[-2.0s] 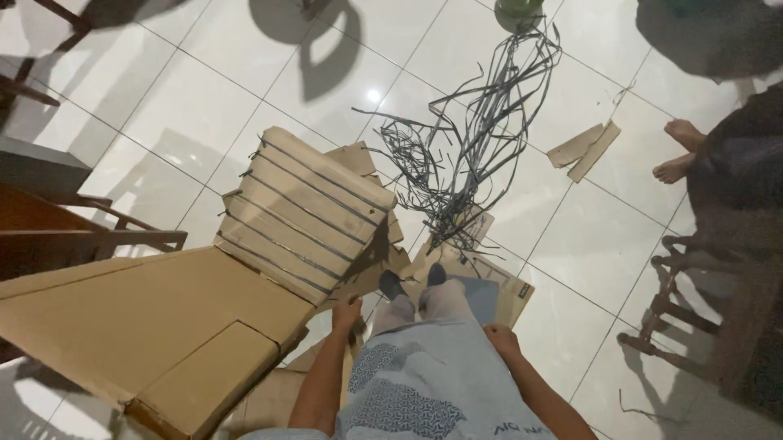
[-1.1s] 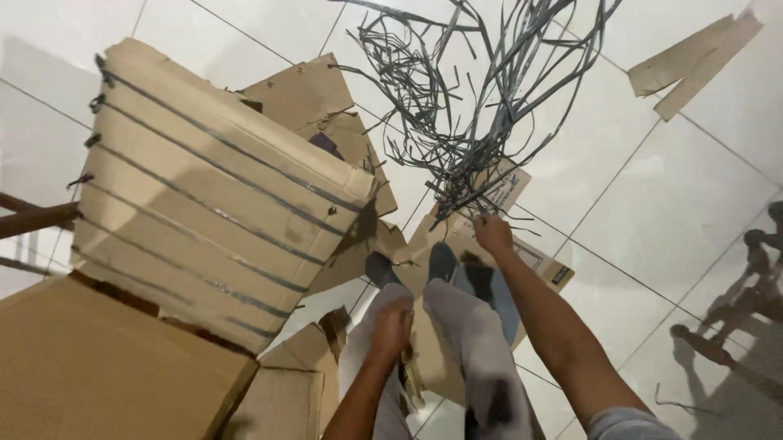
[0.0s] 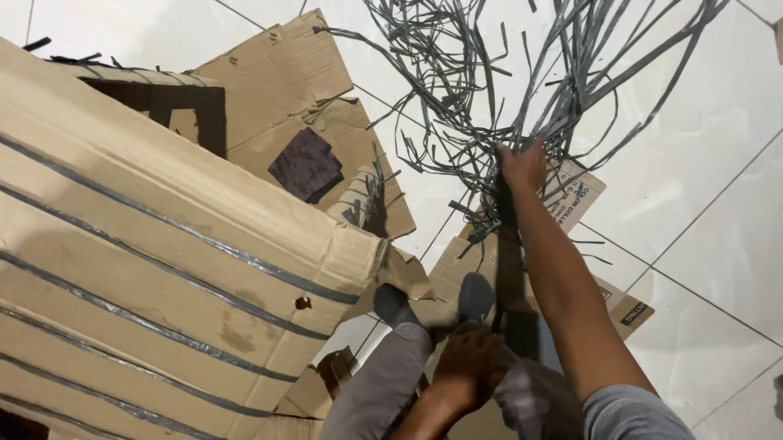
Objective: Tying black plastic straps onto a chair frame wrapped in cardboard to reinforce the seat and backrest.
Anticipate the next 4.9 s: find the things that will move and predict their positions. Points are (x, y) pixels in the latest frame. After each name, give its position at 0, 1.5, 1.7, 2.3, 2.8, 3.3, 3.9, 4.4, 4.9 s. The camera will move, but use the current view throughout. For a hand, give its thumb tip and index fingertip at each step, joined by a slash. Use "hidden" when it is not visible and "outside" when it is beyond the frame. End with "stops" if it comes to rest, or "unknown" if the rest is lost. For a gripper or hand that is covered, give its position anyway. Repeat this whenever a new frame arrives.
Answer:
bunch of black plastic straps: (566, 86) (563, 115) (561, 105) (577, 117) (617, 127) (254, 438) hidden outside outside
left hand: (502, 371)/(500, 350) (465, 382)/(463, 358) (478, 390)/(483, 391) (456, 375)/(451, 355) outside/(446, 428) (383, 305)/(380, 317) unknown
right hand: (502, 147)/(530, 145) (519, 217)/(521, 211) (535, 196)/(550, 183) (534, 208)/(537, 197) (450, 383)/(464, 351) outside outside outside outside

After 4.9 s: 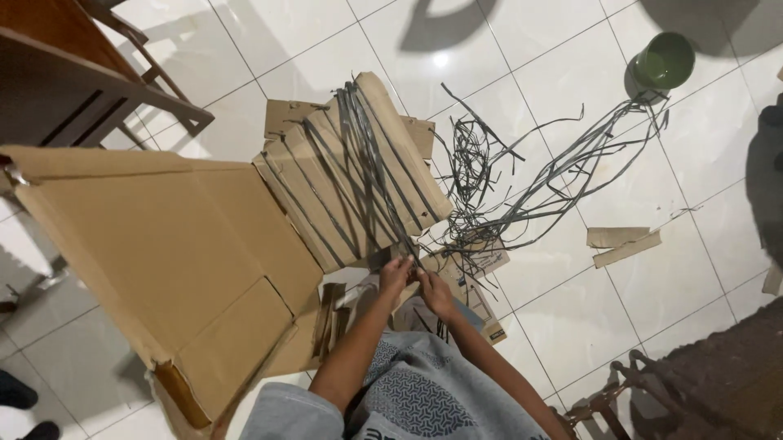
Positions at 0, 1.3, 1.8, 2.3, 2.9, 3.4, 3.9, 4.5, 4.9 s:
single black plastic strap: hidden (386, 267) (452, 302) (369, 334) (109, 188) (65, 60) (183, 144) (208, 196) (206, 196)
left hand: (412, 254)/(404, 258) (416, 292)/(409, 278) (415, 323)/(414, 323) (349, 359)/(352, 360) (78, 256)/(98, 244) (105, 113)/(120, 101) (131, 142)/(146, 134) (189, 233)/(200, 223) (225, 303)/(232, 286)
right hand: (420, 266)/(416, 276) (433, 311)/(438, 321) (503, 255)/(506, 239) (387, 309)/(385, 306) (233, 172)/(220, 166) (185, 106)/(153, 84) (243, 183)/(221, 165) (260, 246)/(239, 232) (289, 276)/(275, 263)

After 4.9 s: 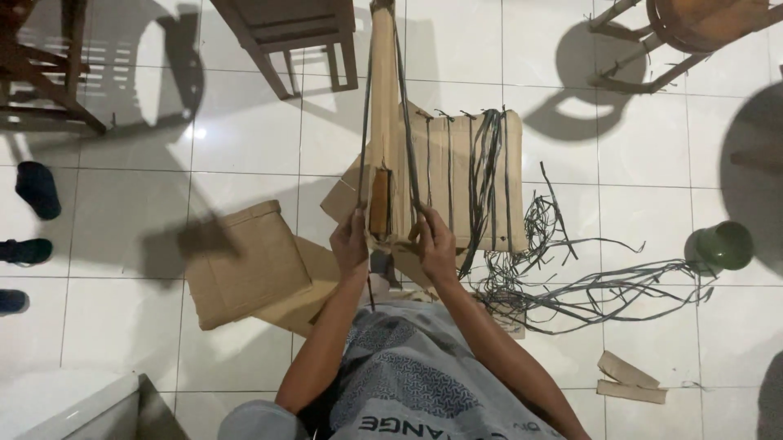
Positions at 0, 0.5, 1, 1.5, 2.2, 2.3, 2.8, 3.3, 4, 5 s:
single black plastic strap: (407, 128) (405, 147) (400, 143) (387, 134) (390, 138) (391, 138) (391, 137) (392, 136) (390, 143) (391, 133)
left hand: (358, 210)/(364, 204) (369, 238)/(378, 241) (385, 256)/(388, 261) (387, 266)/(388, 270) (373, 271)/(375, 261) (369, 272)/(370, 257) (371, 274)/(372, 284) (376, 253)/(378, 251) (373, 285)/(361, 294) (301, 211)/(312, 239)
right hand: (422, 218)/(414, 204) (418, 249)/(411, 237) (401, 288)/(396, 285) (393, 298)/(395, 298) (396, 281)/(394, 277) (394, 277)/(390, 274) (384, 275)/(379, 269) (381, 266)/(388, 275) (381, 271)/(382, 276) (409, 247)/(411, 245)

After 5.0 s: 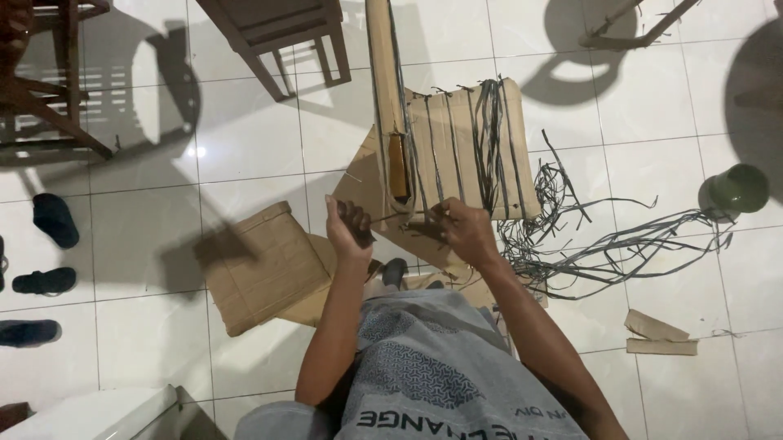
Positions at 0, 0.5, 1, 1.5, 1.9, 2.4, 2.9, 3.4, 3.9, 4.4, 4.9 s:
left hand: (325, 196)/(339, 221) (392, 210)/(391, 214) (404, 217)/(402, 218) (394, 213)/(389, 228) (399, 213)/(387, 209) (402, 234)/(399, 229) (408, 258)/(418, 265) (400, 241)/(398, 224) (404, 240)/(405, 239) (388, 218)/(399, 216) (407, 215)/(405, 217)
right hand: (432, 218)/(433, 216) (441, 197)/(441, 207) (449, 152)/(447, 180) (443, 152)/(445, 180) (427, 201)/(424, 197) (417, 218)/(424, 214) (412, 223)/(426, 213) (415, 223)/(418, 218) (414, 222)/(412, 218) (414, 221)/(414, 221) (412, 220)/(418, 215)

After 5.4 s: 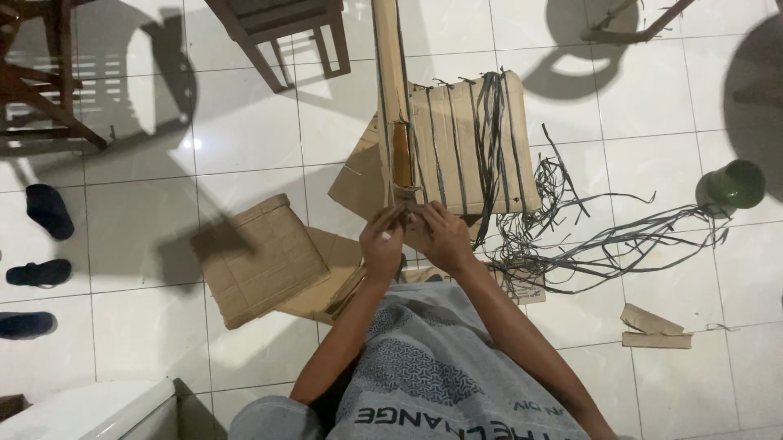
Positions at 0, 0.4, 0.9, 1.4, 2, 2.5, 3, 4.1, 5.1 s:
single black plastic strap: (406, 98) (410, 101) (411, 105) (418, 104) (421, 113) (425, 119) (404, 108) stops
left hand: (403, 219)/(405, 205) (397, 212)/(400, 209) (386, 216)/(383, 213) (410, 207)/(406, 220) (408, 218)/(407, 225) (437, 218)/(400, 183) (417, 223)/(398, 199) (400, 299)/(391, 290) (406, 343)/(400, 341)
right hand: (416, 214)/(414, 211) (419, 216)/(426, 211) (432, 194)/(433, 193) (427, 206)/(426, 212) (439, 193)/(437, 189) (427, 231)/(430, 222) (442, 249)/(444, 246) (499, 251)/(501, 250) (477, 162)/(476, 160)

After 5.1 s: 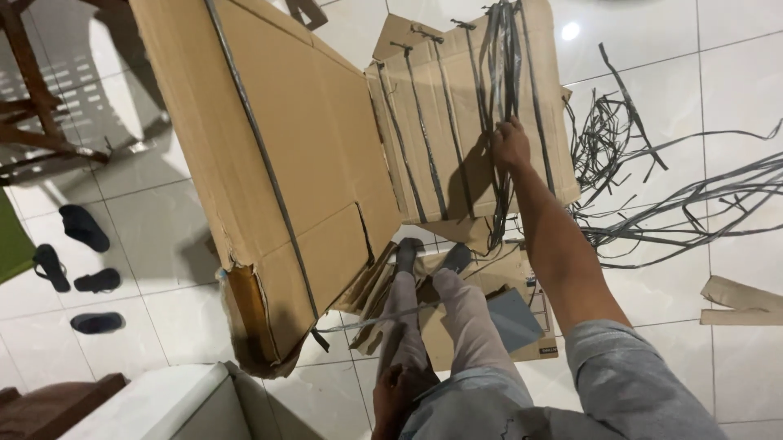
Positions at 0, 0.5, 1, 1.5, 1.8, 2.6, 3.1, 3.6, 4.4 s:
single black plastic strap: (507, 120) (501, 137) (475, 233) (477, 303) (468, 313) (267, 197) (277, 12) (340, 84) (358, 100)
left hand: (404, 377)/(400, 368) (409, 356)/(404, 348) (447, 324)/(456, 302) (449, 323)/(452, 317) (406, 354)/(416, 366) (162, 277)/(194, 279) (214, 80)/(237, 78) (274, 118)/(288, 115) (312, 225)/(320, 215)
right hand: (497, 134)/(497, 127) (493, 153)/(502, 145) (471, 256)/(473, 248) (490, 302)/(494, 291) (522, 293)/(524, 290) (425, 219)/(395, 224) (379, 94)/(373, 97) (379, 130)/(370, 135) (416, 212)/(406, 217)

